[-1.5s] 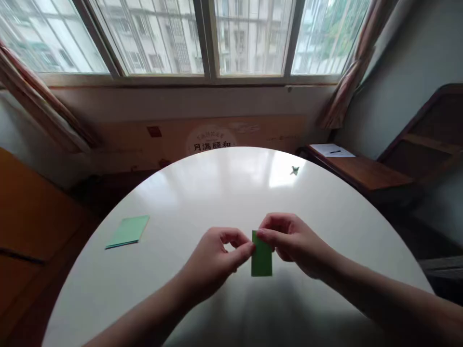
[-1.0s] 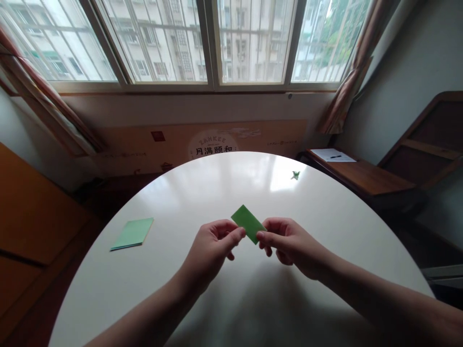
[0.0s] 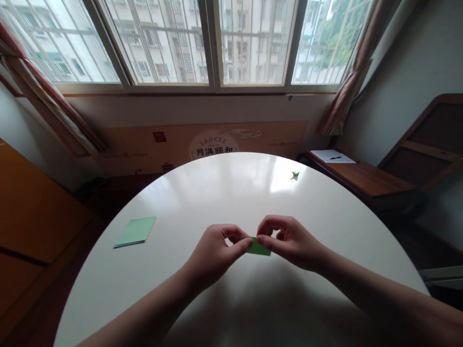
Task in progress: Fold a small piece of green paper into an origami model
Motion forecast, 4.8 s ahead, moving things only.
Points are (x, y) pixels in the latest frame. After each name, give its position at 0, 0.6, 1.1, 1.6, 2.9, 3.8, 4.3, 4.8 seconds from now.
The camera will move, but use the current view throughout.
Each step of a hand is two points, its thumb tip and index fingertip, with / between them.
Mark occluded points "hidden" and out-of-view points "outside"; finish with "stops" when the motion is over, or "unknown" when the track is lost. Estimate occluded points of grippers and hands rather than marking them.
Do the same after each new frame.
small folded green paper: (258, 247) (260, 254) (257, 255) (250, 239) (254, 252) (248, 231) (247, 243) (240, 244)
left hand: (252, 241)/(252, 250) (257, 244)/(256, 253) (255, 245)/(254, 252) (247, 229)/(244, 234) (240, 253)/(239, 257) (247, 227)/(245, 237) (252, 238)/(249, 249) (248, 232)/(247, 245)
right hand: (257, 241)/(258, 243) (258, 250)/(259, 250) (265, 254)/(270, 256) (265, 226)/(262, 226) (266, 249)/(266, 253) (257, 232)/(261, 229) (250, 236)/(256, 234) (253, 245)/(250, 244)

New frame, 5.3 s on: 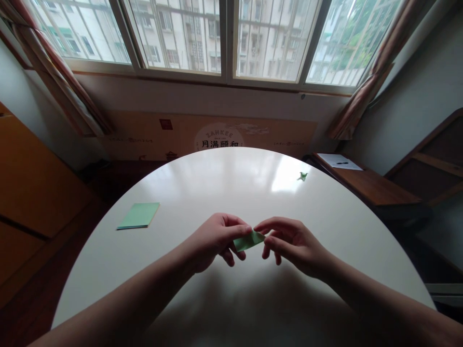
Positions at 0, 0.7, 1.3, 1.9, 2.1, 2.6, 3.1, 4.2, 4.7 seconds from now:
small folded green paper: (248, 240) (247, 245) (250, 248) (249, 241) (255, 230) (250, 234) (250, 235) (255, 245) (261, 256)
left hand: (256, 229)/(253, 239) (259, 238)/(253, 243) (257, 243)/(254, 251) (257, 228)/(253, 236) (258, 230)/(252, 236) (258, 240)/(250, 251) (259, 240)/(250, 251) (246, 237)/(247, 237) (252, 247)/(259, 254)
right hand: (261, 243)/(255, 235) (257, 244)/(258, 241) (255, 244)/(258, 248) (255, 246)/(255, 249) (260, 237)/(260, 241) (257, 242)/(256, 244) (256, 247)/(255, 246) (260, 246)/(262, 253) (266, 255)/(257, 246)

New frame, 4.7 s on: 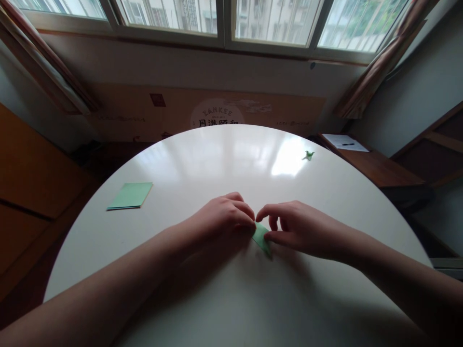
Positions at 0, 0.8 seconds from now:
left hand: (251, 229)/(259, 236) (238, 237)/(238, 246)
right hand: (267, 237)/(257, 228) (273, 241)/(274, 247)

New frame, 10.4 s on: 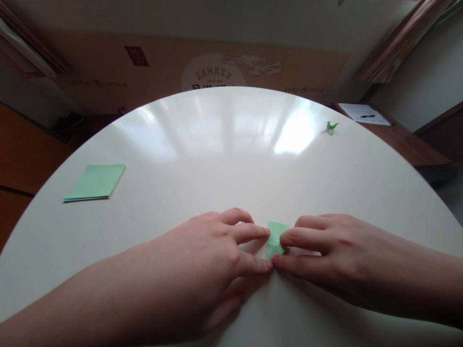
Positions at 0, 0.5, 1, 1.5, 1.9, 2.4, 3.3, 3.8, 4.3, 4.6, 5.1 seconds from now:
small folded green paper: (276, 241) (276, 241) (279, 244) (277, 251) (273, 257) (277, 281) (277, 211) (267, 233) (264, 241) stops
right hand: (299, 268)/(273, 269) (313, 257)/(292, 259) (312, 255)/(291, 251) (294, 258)/(287, 268) (291, 261)/(275, 263) (303, 281)/(294, 293) (292, 226)/(302, 245) (284, 268)/(278, 258) (296, 245)/(294, 244) (284, 254)/(301, 261) (284, 250)/(303, 262)

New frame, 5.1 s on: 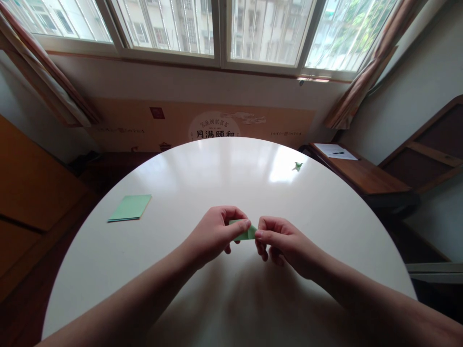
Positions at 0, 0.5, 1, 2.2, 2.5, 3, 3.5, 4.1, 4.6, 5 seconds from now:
small folded green paper: (246, 231) (253, 240) (250, 239) (245, 226) (245, 217) (243, 208) (252, 225) (256, 221) (254, 223) (249, 228)
left hand: (253, 223)/(249, 230) (254, 229)/(252, 241) (253, 228)/(250, 241) (245, 212)/(242, 226) (235, 203)/(231, 214) (257, 217)/(258, 226) (255, 238)/(254, 250) (255, 226)/(252, 239) (251, 223)/(250, 236) (249, 221)/(247, 235)
right hand: (253, 233)/(265, 243) (253, 234)/(258, 238) (261, 244)/(262, 247) (257, 227)/(260, 237) (259, 221)/(262, 231) (260, 227)/(257, 227) (258, 228)/(256, 210) (259, 219)/(263, 223) (256, 223)/(262, 226) (255, 226)/(259, 223)

